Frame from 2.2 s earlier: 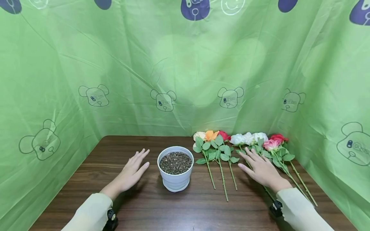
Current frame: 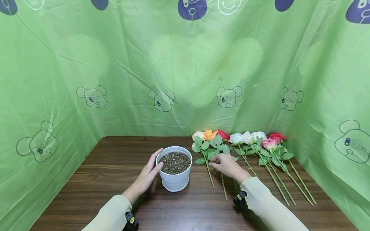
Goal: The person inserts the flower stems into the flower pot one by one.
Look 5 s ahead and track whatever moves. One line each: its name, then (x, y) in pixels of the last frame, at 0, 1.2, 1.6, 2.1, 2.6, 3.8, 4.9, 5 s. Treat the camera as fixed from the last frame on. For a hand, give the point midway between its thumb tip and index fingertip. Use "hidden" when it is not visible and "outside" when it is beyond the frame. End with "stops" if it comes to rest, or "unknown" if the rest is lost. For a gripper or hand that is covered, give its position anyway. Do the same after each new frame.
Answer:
cream artificial rose: (200, 146) (200, 146) (199, 142) (198, 131) (197, 118) (175, 105) (169, 115) (166, 117)
right hand: (209, 165) (205, 167) (206, 164) (203, 155) (201, 146) (175, 135) (165, 141) (165, 142)

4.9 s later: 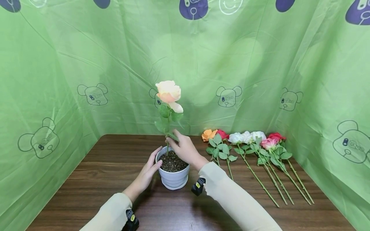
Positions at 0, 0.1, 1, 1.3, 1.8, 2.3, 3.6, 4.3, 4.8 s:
cream artificial rose: (169, 114) (166, 115) (165, 120) stops
right hand: (165, 139) (165, 140) (164, 147) (165, 147) (166, 149) (166, 150) (168, 147) (188, 148) (205, 157)

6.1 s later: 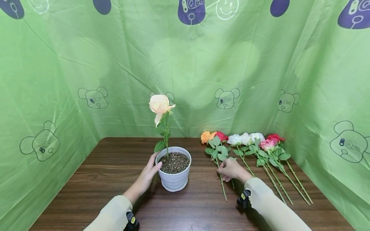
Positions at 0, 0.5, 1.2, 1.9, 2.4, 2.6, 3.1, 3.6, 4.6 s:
orange artificial rose: (214, 151) (214, 144) (214, 116) (206, 93) (196, 91) (191, 92) (183, 99) (175, 100) (173, 105)
right hand: (219, 173) (218, 166) (213, 145) (199, 127) (186, 125) (181, 126) (175, 131) (171, 134) (171, 141)

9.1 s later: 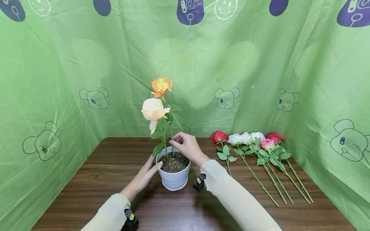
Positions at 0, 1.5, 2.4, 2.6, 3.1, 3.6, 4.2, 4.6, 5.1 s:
red artificial rose: (224, 150) (224, 150) (223, 151) (223, 151) (223, 149) (222, 136) (212, 114) (203, 105) (192, 102)
right hand: (170, 142) (217, 159) (229, 171) (229, 171) (229, 168) (227, 158) (214, 143) (202, 136) (187, 133)

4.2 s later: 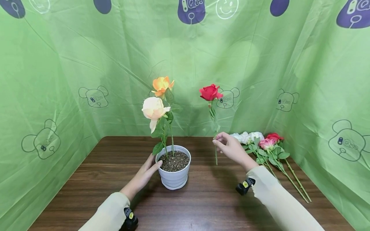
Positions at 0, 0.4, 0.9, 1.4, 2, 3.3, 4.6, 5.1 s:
red artificial rose: (213, 114) (204, 105) (194, 101) (188, 108) (183, 112) (181, 117) stops
right hand: (214, 142) (202, 135) (187, 132) (180, 138) (179, 142) (179, 146) (177, 150) (177, 149)

